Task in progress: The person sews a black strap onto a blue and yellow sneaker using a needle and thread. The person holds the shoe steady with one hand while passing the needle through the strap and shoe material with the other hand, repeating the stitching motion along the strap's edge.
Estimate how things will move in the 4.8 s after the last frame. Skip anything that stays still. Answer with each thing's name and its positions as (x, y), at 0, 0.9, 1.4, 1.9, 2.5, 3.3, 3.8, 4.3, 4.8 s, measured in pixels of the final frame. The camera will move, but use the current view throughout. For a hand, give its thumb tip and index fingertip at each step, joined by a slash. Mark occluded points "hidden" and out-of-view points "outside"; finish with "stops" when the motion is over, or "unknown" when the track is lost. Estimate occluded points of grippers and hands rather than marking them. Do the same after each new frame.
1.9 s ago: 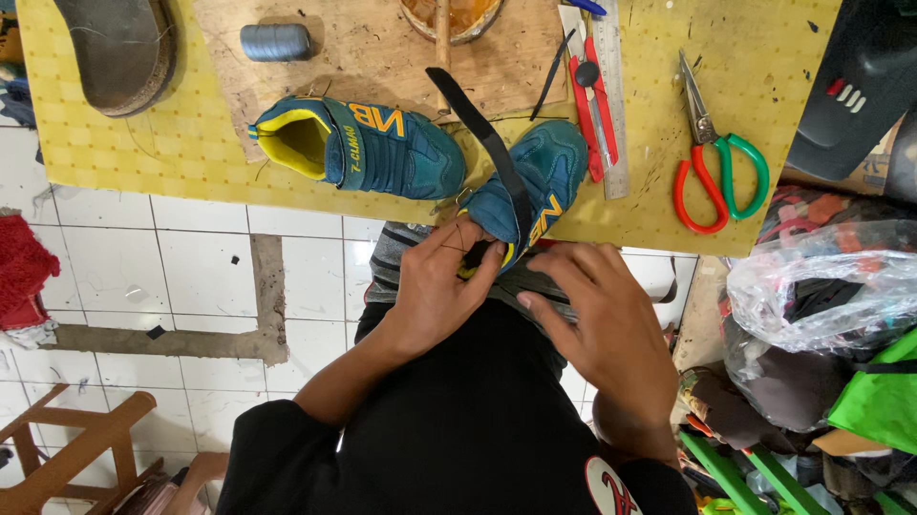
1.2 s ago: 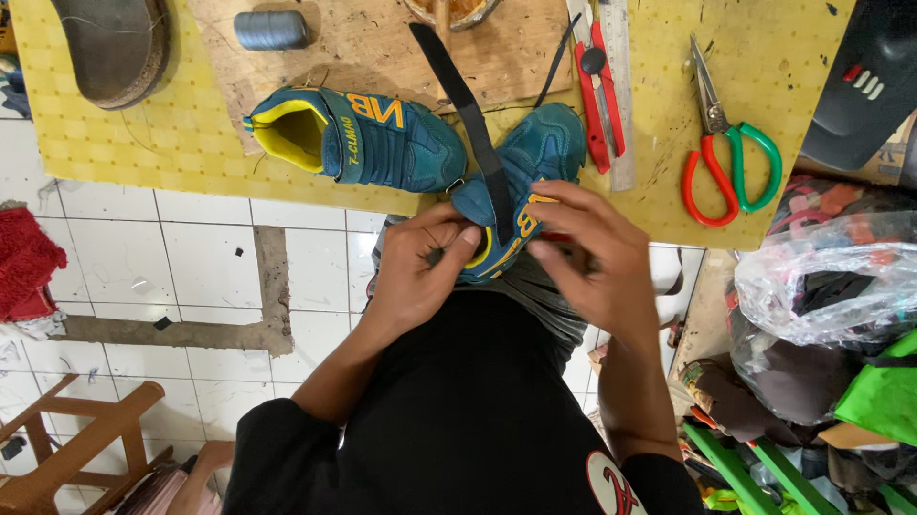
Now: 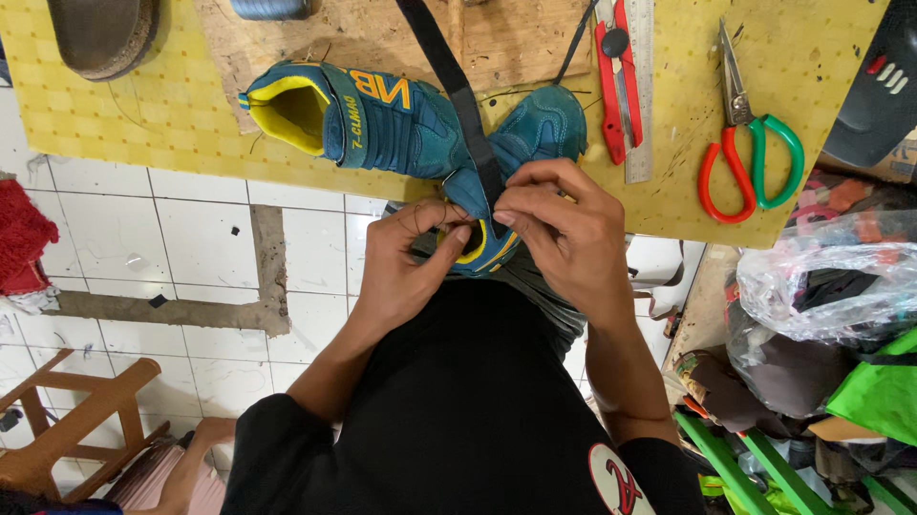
blue and yellow sneaker with black strap: (516, 169) (514, 168) (520, 183) (520, 181) (522, 179) (535, 184) (541, 187) (534, 175) (531, 173)
sewing needle with handle: (424, 246) (425, 238) (586, 247) (545, 235) (495, 222) (506, 230) (517, 247) (527, 238) (523, 240)
left hand: (468, 225)/(473, 219) (464, 220)/(468, 227) (482, 236)/(467, 215) (482, 238)/(463, 216) (486, 235)/(467, 219) (502, 245)/(484, 232) (513, 249)/(503, 241) (494, 249)/(492, 253) (507, 243)/(497, 255)
right hand: (500, 200)/(490, 207) (491, 195)/(489, 198) (561, 236)/(568, 236) (561, 251)/(545, 200) (508, 233)/(489, 215) (519, 239)/(506, 237) (523, 246)/(523, 251) (535, 236)/(526, 239) (535, 236)/(528, 238)

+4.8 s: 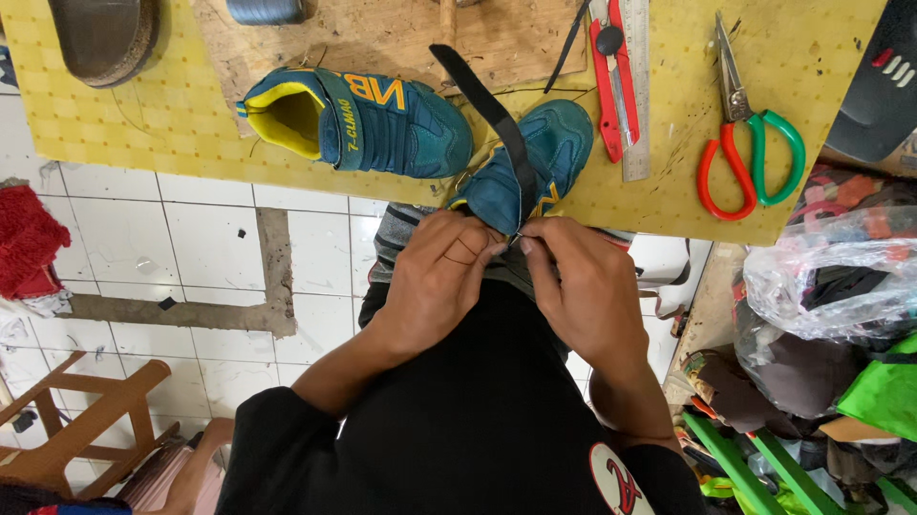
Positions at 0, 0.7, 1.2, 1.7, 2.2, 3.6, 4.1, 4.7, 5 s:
blue and yellow sneaker with black strap: (524, 172) (528, 172) (517, 164) (514, 173) (520, 174) (533, 179) (528, 176) (521, 167) (511, 189)
sewing needle with handle: (517, 239) (513, 235) (505, 237) (519, 230) (517, 241) (475, 246) (459, 235) (437, 242) (426, 245)
left hand: (501, 242)/(491, 254) (494, 226)/(487, 243) (489, 222)/(485, 226) (471, 221)/(472, 224) (481, 221)/(466, 229) (496, 229)/(488, 238) (485, 222)/(477, 233) (502, 238)/(490, 244) (457, 221)/(438, 253)
right hand: (529, 235)/(523, 237) (519, 228)/(514, 235) (513, 217)/(506, 224) (544, 221)/(532, 227) (527, 237)/(523, 240) (514, 299)/(508, 252) (501, 310)/(500, 252) (498, 300)/(505, 239) (579, 239)/(595, 203)

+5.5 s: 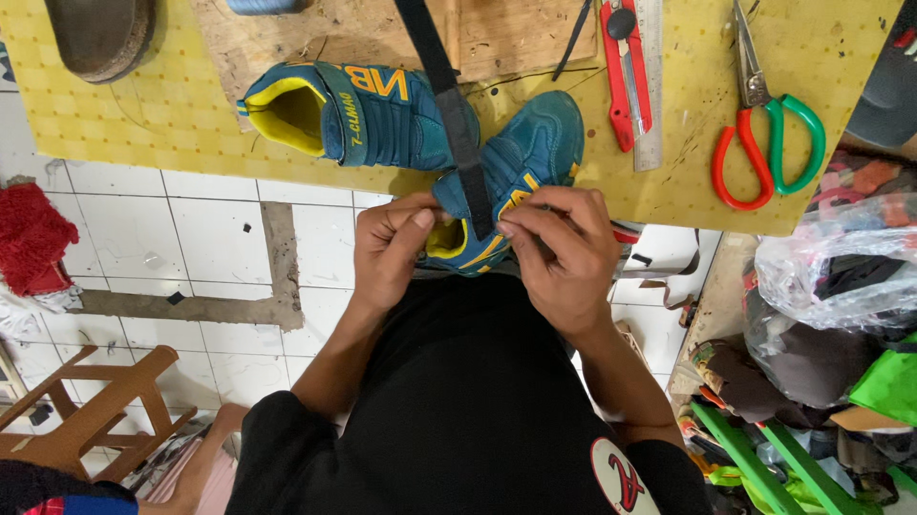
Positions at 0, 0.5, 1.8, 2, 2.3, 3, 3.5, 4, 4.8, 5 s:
blue and yellow sneaker with black strap: (507, 179) (504, 170) (499, 167) (500, 167) (500, 166) (499, 169) (498, 170) (500, 169) (520, 167) (523, 165)
sewing needle with handle: hidden hidden (522, 234) (523, 234) (523, 234) (552, 224) (485, 220) (487, 219) (531, 239) (535, 238)
left hand: (431, 206)/(417, 257) (378, 193)/(409, 215) (457, 230)/(462, 227) (458, 226)/(460, 228) (460, 231)/(464, 226) (472, 239)/(464, 220) (476, 234)/(470, 218) (476, 238)/(468, 221) (503, 242)/(490, 232) (508, 242)/(495, 237)
right hand: (499, 216)/(502, 213) (493, 207)/(490, 210) (483, 205)/(483, 212) (483, 208)/(485, 211) (485, 208)/(487, 207) (551, 246)/(562, 218) (503, 235)/(483, 217) (503, 230)/(483, 218) (524, 227)/(513, 238) (527, 229)/(520, 242)

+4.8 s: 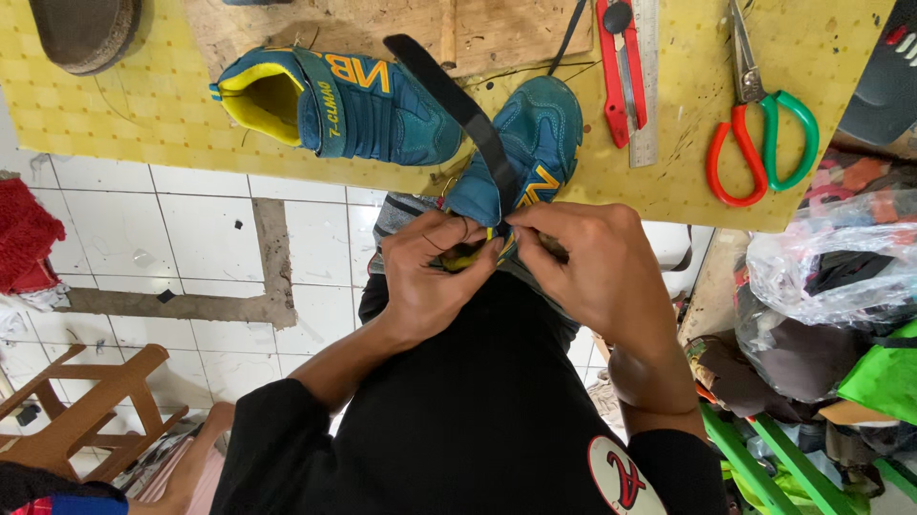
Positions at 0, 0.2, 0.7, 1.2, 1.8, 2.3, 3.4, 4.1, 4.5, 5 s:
blue and yellow sneaker with black strap: (516, 162) (520, 160) (521, 160) (513, 166) (503, 170) (502, 172) (538, 171) (529, 164) (537, 166) (540, 160)
sewing needle with handle: (527, 235) (531, 233) (531, 227) (516, 226) (504, 226) (503, 234) (538, 243) (523, 218) (528, 220) (538, 225)
left hand: (499, 238)/(486, 228) (504, 238)/(491, 233) (497, 233)/(488, 238) (459, 266)/(460, 272) (475, 225)/(467, 237) (470, 229)/(462, 242) (494, 211)/(489, 229) (480, 205)/(472, 228) (491, 212)/(485, 236) (508, 220)/(504, 235)
right hand: (520, 223)/(509, 233) (524, 225)/(516, 237) (534, 222)/(527, 231) (523, 225)/(518, 227) (509, 229)/(506, 232) (497, 234)/(497, 239) (552, 252)/(536, 243) (532, 221)/(517, 208) (538, 224)/(524, 226) (532, 222)/(540, 228)

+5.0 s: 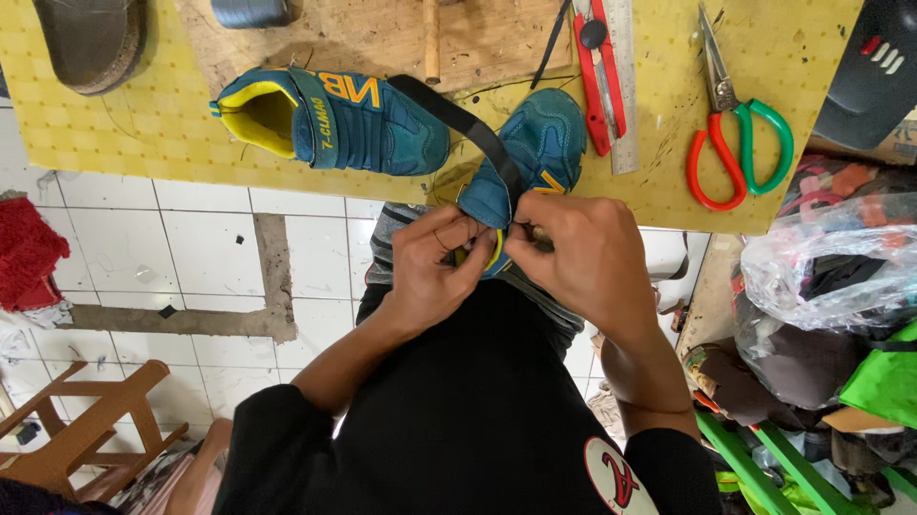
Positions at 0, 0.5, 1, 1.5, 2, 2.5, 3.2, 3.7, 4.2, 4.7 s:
blue and yellow sneaker with black strap: (521, 169) (521, 174) (520, 171) (516, 162) (505, 168) (509, 184) (513, 183) (504, 183) (496, 177) (494, 172)
sewing needle with handle: (521, 230) (533, 221) (524, 225) (514, 220) (469, 232) (427, 242) (424, 246) (423, 241) (421, 250) (418, 259)
left hand: (493, 226)/(490, 241) (425, 256)/(432, 258) (494, 227)/(492, 230) (492, 222)/(481, 224) (467, 223)/(455, 229) (448, 216)/(437, 254) (466, 229)/(428, 261) (459, 217)/(439, 253) (334, 215)/(360, 250) (457, 236)/(454, 225)
right hand: (516, 228)/(523, 233) (536, 221)/(527, 224) (526, 227)/(523, 231) (519, 219)/(513, 223) (573, 233)/(555, 242) (501, 298)/(506, 230) (510, 283)/(496, 238) (562, 228)/(557, 205) (490, 240)/(486, 214) (486, 211)/(480, 213)

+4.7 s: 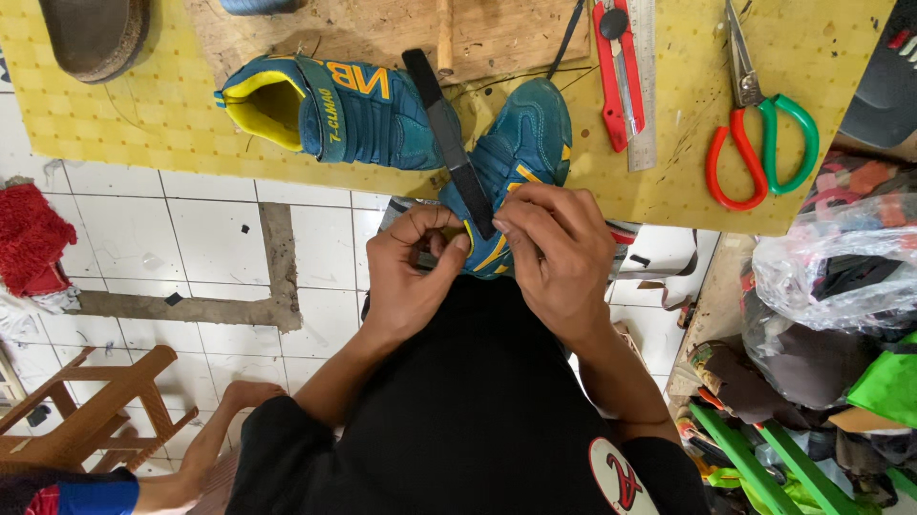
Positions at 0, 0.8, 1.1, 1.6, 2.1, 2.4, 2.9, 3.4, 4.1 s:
sewing needle with handle: (427, 257) hidden hidden hidden (527, 224) (504, 214) (492, 218) (494, 217) (514, 222)
left hand: (467, 234)/(464, 223) (466, 232)/(465, 236) (462, 224)/(465, 233) (465, 228)/(460, 237) (477, 235)/(471, 226) (479, 237)/(471, 224) (482, 237)/(470, 227) (483, 238)/(470, 228) (501, 241)/(489, 221)
right hand: (499, 210)/(492, 212) (501, 205)/(498, 212) (501, 204)/(498, 212) (500, 209)/(494, 213) (555, 239)/(523, 210) (519, 240)/(502, 208) (510, 230)/(492, 212) (513, 229)/(493, 212) (529, 229)/(510, 226)

